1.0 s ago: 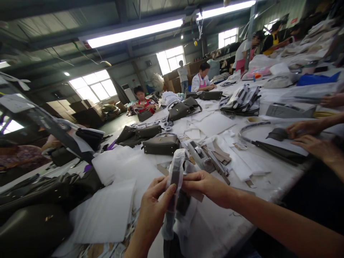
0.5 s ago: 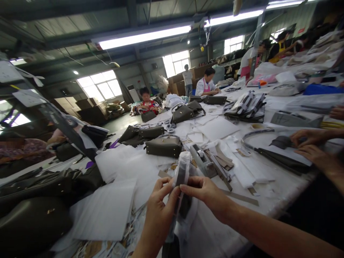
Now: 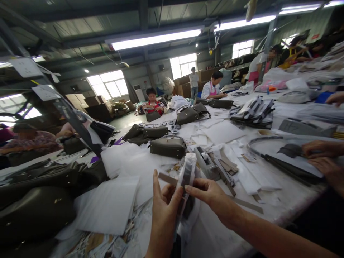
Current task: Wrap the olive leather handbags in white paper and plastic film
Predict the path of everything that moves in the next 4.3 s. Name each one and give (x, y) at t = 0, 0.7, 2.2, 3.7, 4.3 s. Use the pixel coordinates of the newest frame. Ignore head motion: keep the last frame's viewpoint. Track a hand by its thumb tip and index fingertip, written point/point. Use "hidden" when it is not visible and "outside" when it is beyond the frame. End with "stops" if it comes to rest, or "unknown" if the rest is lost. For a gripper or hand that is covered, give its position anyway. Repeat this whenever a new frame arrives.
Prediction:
olive handbag with plastic-wrapped strap: (186, 208) (189, 207) (189, 192) (183, 194) (182, 194)
narrow paper strip: (173, 181) (184, 191) (179, 198) (175, 193) (173, 193)
left hand: (180, 184)/(156, 172) (182, 190)/(167, 174) (177, 207)/(176, 185) (175, 190)/(168, 186) (173, 189)/(167, 185)
right hand: (187, 187)/(180, 184) (187, 194)/(179, 187) (179, 200)/(179, 200) (210, 156)/(210, 164) (214, 173)/(216, 176)

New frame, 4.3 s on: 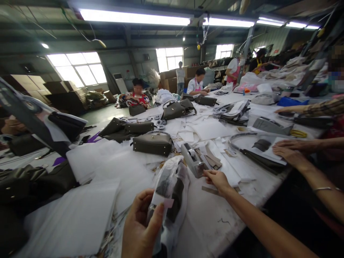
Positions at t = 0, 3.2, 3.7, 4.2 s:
olive handbag with plastic-wrapped strap: (172, 202) (177, 203) (180, 191) (180, 208)
narrow paper strip: (162, 201) (172, 209) (169, 207) (172, 207)
right hand: (201, 170)/(203, 172) (180, 214)/(175, 208) (169, 209)/(167, 202) (190, 208)/(183, 215)

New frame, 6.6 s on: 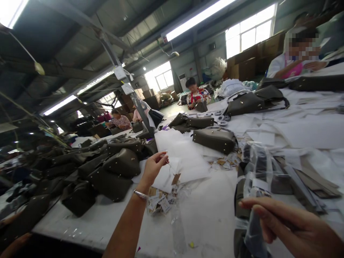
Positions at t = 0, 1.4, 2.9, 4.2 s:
paper hang tag with string: (175, 172) hidden hidden outside
left hand: (168, 157)/(168, 155) (270, 184)/(250, 154) (247, 206)/(245, 203) (234, 216)/(240, 214)
right hand: (252, 209)/(240, 205) (268, 182)/(254, 180) (289, 225)/(287, 234) outside/(279, 247)

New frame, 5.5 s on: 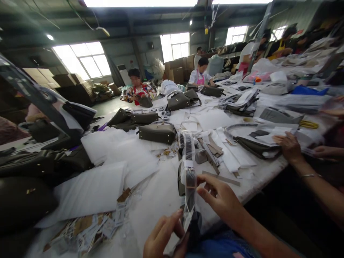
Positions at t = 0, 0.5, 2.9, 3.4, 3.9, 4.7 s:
olive handbag with gold clasp: (157, 133) (157, 133) (157, 133) (156, 125) (165, 151) (177, 198)
right hand: (195, 185)/(194, 183) (182, 189)/(185, 180) (171, 135)/(170, 128) (163, 126)/(161, 126) (185, 156)/(170, 155) (199, 213)/(183, 201)

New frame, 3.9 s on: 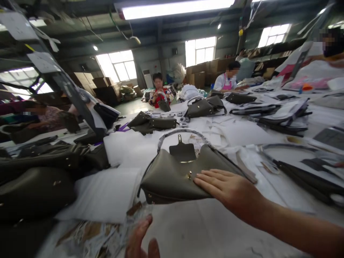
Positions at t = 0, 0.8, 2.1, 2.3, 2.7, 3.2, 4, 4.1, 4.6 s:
olive handbag with gold clasp: (185, 176) (192, 235) (182, 220) (181, 220) (197, 232) (193, 240) (195, 237) (195, 235) (197, 234)
white foam wrapping sheet: hidden (106, 199) (99, 203) (98, 205) (117, 186) (192, 220) (192, 238) (193, 237) (194, 234)
left hand: (151, 236)/(149, 222) outside/(190, 245) (204, 239)/(192, 224) (202, 237)/(194, 224) outside/(199, 240) outside/(200, 240) outside/(193, 239) outside/(194, 240) (195, 243)/(194, 223)
right hand: (212, 188)/(192, 182) outside/(200, 243) (127, 181)/(128, 175) (124, 177)/(125, 174) (143, 162)/(140, 161) (219, 253)/(217, 240) outside/(179, 234) (199, 257)/(179, 231) (198, 256)/(180, 228)

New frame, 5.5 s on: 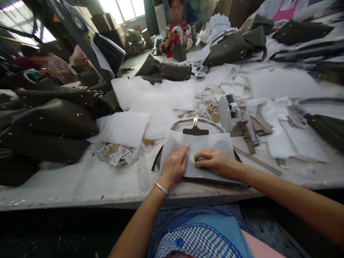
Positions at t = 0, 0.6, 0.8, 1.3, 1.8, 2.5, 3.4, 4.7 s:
olive handbag with gold clasp: (195, 161) (195, 161) (195, 161) (195, 161) (194, 154) (195, 158) (199, 165) (194, 162)
white foam wrapping sheet: (196, 156) (196, 156) (197, 158) (197, 152) (194, 147) (194, 153) (201, 165) (194, 162)
left hand: (188, 156)/(191, 146) (193, 172)/(197, 157) (191, 172)/(197, 156) (181, 153)/(189, 151) (187, 145)/(185, 141) (188, 147)/(183, 147) (193, 171)/(198, 154) (189, 175)/(198, 173)
right hand: (201, 166)/(195, 168) (209, 180)/(195, 164) (212, 182)/(198, 164) (211, 159)/(202, 156) (206, 144)/(205, 143) (203, 144)/(209, 151) (203, 148)/(210, 151) (202, 166)/(191, 161)

